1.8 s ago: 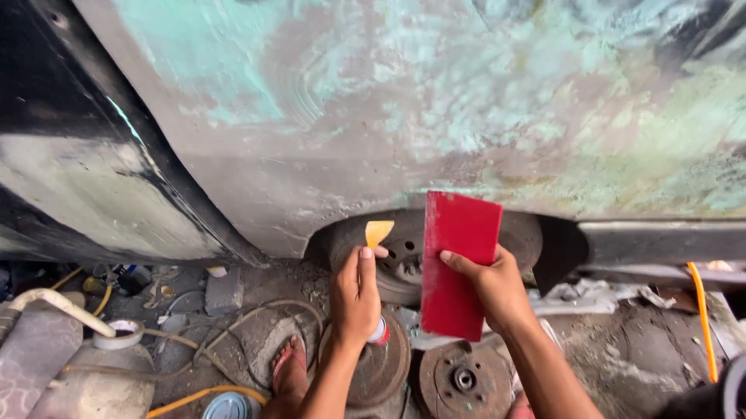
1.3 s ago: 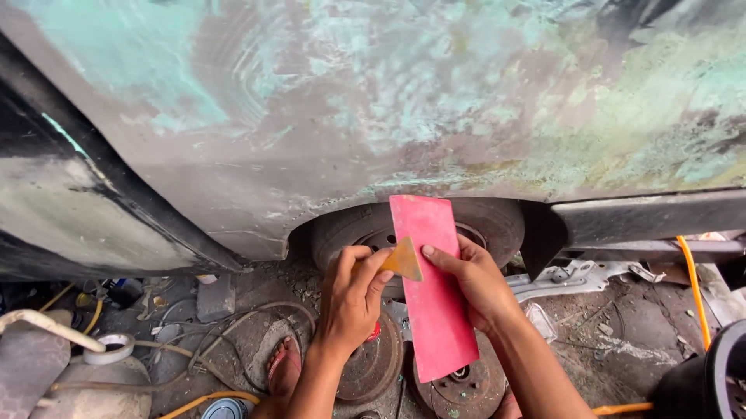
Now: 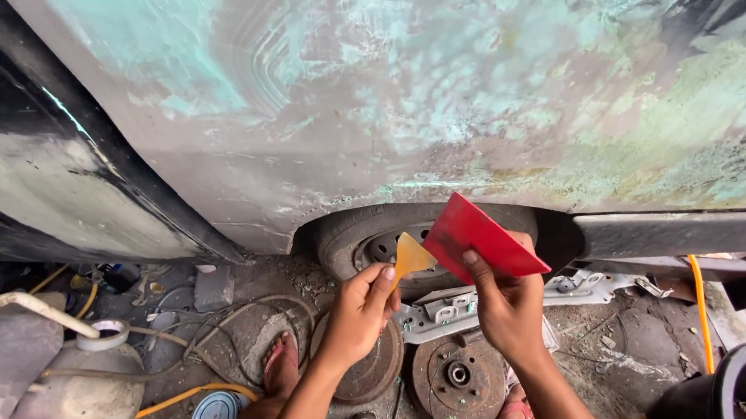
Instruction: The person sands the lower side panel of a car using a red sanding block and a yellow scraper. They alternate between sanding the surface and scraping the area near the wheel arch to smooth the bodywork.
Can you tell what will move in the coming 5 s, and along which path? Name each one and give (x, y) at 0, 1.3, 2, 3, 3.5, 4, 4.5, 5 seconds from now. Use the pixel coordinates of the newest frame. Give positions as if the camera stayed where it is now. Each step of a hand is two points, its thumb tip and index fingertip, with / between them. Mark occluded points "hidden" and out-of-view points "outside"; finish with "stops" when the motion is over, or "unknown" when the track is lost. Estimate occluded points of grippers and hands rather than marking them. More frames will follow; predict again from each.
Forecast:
red rectangular plastic spreader: (480, 242) (488, 248) (478, 264) (408, 277) (418, 281) (427, 267) (410, 267) (423, 287)
small yellow scraper: (409, 258) (388, 240) (429, 276) (365, 228) (368, 230) (363, 233) (357, 235) (393, 238)
left hand: (393, 272)/(407, 288) (371, 264)/(396, 270) (409, 286)/(409, 282) (363, 259)/(375, 233) (375, 267)/(373, 236) (394, 277)/(397, 250) (371, 266)/(374, 245) (389, 300)/(402, 289)
right hand: (469, 254)/(476, 237) (487, 246)/(493, 235) (490, 243)/(490, 232) (424, 296)/(396, 266) (441, 310)/(394, 270) (441, 289)/(410, 249) (433, 287)/(405, 254) (431, 299)/(387, 268)

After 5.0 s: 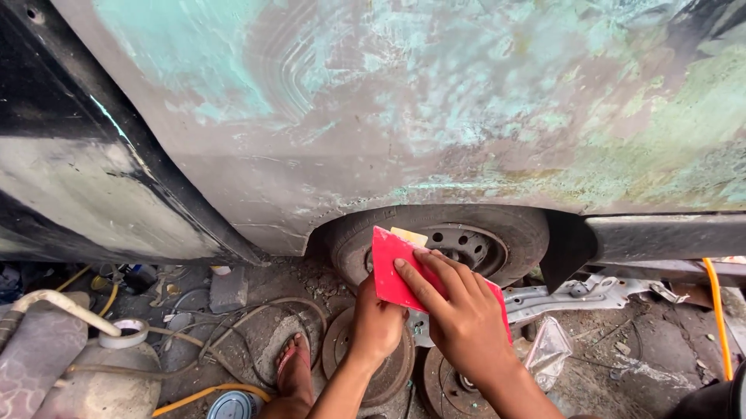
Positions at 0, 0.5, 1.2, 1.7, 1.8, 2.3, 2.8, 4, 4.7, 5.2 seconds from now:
red rectangular plastic spreader: (437, 283) (456, 235) (489, 272) (522, 232) (519, 233) (524, 233) (484, 254) (494, 245) (441, 290) (492, 246)
small yellow scraper: (407, 237) (442, 265) (416, 239) (455, 271) (452, 271) (440, 262) (434, 259) (439, 257) (407, 236) (437, 260)
left hand: (402, 298)/(415, 287) (432, 286)/(443, 262) (407, 266)/(420, 257) (434, 283)/(439, 267) (432, 279)/(440, 272) (428, 274)/(437, 291) (422, 273)/(431, 297) (428, 274)/(438, 296) (400, 255)/(411, 282) (425, 272)/(429, 297)
right hand: (445, 295)/(402, 263) (481, 259)/(461, 226) (499, 245)/(498, 240) (528, 235)/(531, 225) (529, 235)/(531, 222) (538, 234)/(545, 214) (492, 248)/(494, 234) (494, 248)/(498, 241) (438, 283)/(432, 261) (495, 247)/(500, 235)

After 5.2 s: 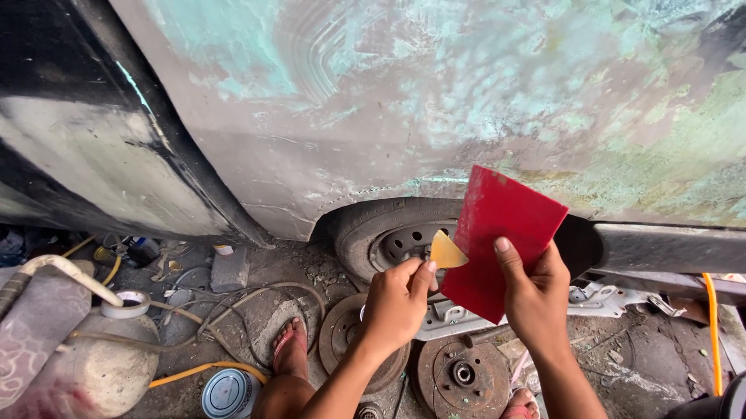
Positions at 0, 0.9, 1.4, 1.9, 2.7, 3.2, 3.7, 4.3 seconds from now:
red rectangular plastic spreader: (501, 242) (608, 77) outside (503, 161) outside (476, 98) (512, 139) outside
small yellow scraper: (444, 253) (421, 236) (421, 226) (400, 221) (392, 219) (381, 220) (369, 218) (392, 219)
left hand: (433, 263)/(433, 288) (406, 246)/(418, 270) (407, 235)/(421, 264) (386, 234)/(403, 259) (378, 232)/(396, 256) (367, 233)/(386, 257) (356, 232)/(375, 254) (379, 231)/(395, 253)
right hand: (504, 243)/(509, 232) (602, 110)/(620, 78) outside (456, 151)/(449, 139) outside (430, 87)/(411, 71) (489, 154)/(448, 115) outside

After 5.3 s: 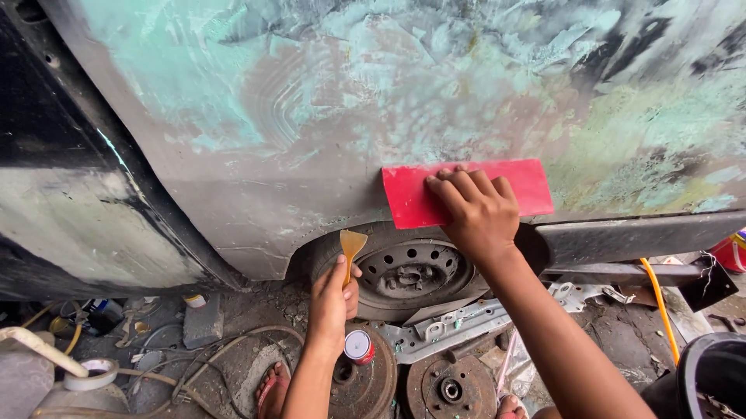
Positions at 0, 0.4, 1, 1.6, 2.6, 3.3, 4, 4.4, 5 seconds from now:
red rectangular plastic spreader: (467, 193) (500, 75) (468, 163) (428, 272) (437, 272) (440, 270) (439, 281) (436, 284) (429, 288)
small yellow scraper: (351, 246) (349, 245) (358, 248) (355, 248) (394, 286) (393, 292) stops
left hand: (342, 258)/(359, 277) (339, 257)/(357, 278) (347, 258)/(365, 276) (339, 256)/(364, 277) (378, 300)/(392, 320) (380, 301)/(393, 324) (387, 305)/(400, 328) stops
right hand: (455, 186)/(433, 182) (502, 47)/(466, 74) (431, 151)/(436, 158) (417, 276)/(423, 272) (429, 267)/(430, 264) (431, 268)/(434, 266) (426, 280)/(427, 281) (424, 284)/(424, 286) (417, 287)/(416, 290)

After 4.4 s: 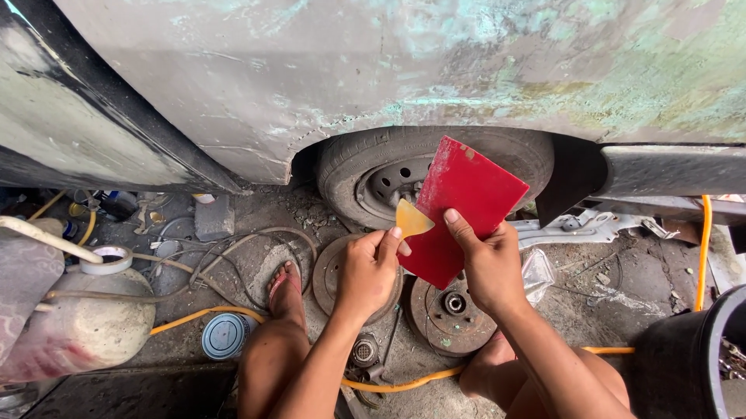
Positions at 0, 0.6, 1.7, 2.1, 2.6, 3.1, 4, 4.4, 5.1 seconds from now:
red rectangular plastic spreader: (460, 212) (451, 217) (437, 221) (433, 226) (439, 222) (463, 208) (467, 211) (459, 223) (443, 235)
small yellow scraper: (409, 221) (405, 221) (398, 214) (396, 212) (394, 207) (408, 215) (398, 221) (405, 225) (369, 205)
left hand: (394, 233)/(408, 258) (391, 232)/(406, 257) (382, 226)/(398, 251) (380, 222)/(397, 244) (378, 218)/(396, 242) (391, 227)/(406, 252) (379, 230)/(392, 260) (386, 233)/(397, 263) (352, 217)/(372, 246)
right hand: (445, 211)/(445, 212) (436, 215)/(434, 218) (418, 225)/(415, 231) (414, 229)/(411, 232) (425, 213)/(428, 213) (454, 195)/(453, 202) (463, 185)/(468, 197) (448, 202)/(457, 212) (430, 220)/(442, 229)

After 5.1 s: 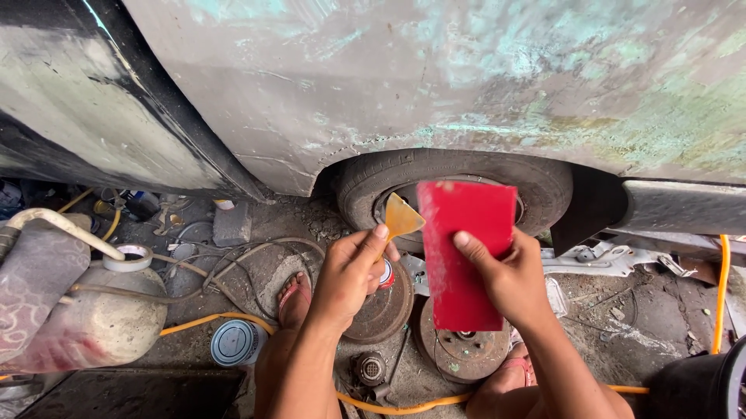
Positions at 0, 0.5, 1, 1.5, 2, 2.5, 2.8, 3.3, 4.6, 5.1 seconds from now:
red rectangular plastic spreader: (467, 254) (496, 227) (466, 247) (453, 254) (446, 257) (442, 257) (439, 260) (446, 247) (501, 241) (493, 248)
small yellow scraper: (399, 219) (434, 239) (427, 232) (418, 229) (410, 226) (406, 223) (400, 219) (378, 206) (447, 239) (427, 228)
left hand: (382, 230)/(399, 259) (418, 249)/(426, 281) (411, 242)/(424, 273) (402, 240)/(419, 268) (396, 237)/(414, 264) (390, 233)/(409, 261) (387, 229)/(405, 258) (363, 219)/(388, 245) (433, 242)/(433, 260) (412, 233)/(413, 248)
right hand: (456, 238)/(466, 247) (501, 209)/(500, 218) (459, 228)/(463, 241) (437, 247)/(446, 261) (430, 255)/(440, 269) (428, 260)/(441, 275) (427, 263)/(439, 274) (434, 250)/(444, 249) (509, 199)/(515, 214) (500, 212)/(505, 218)

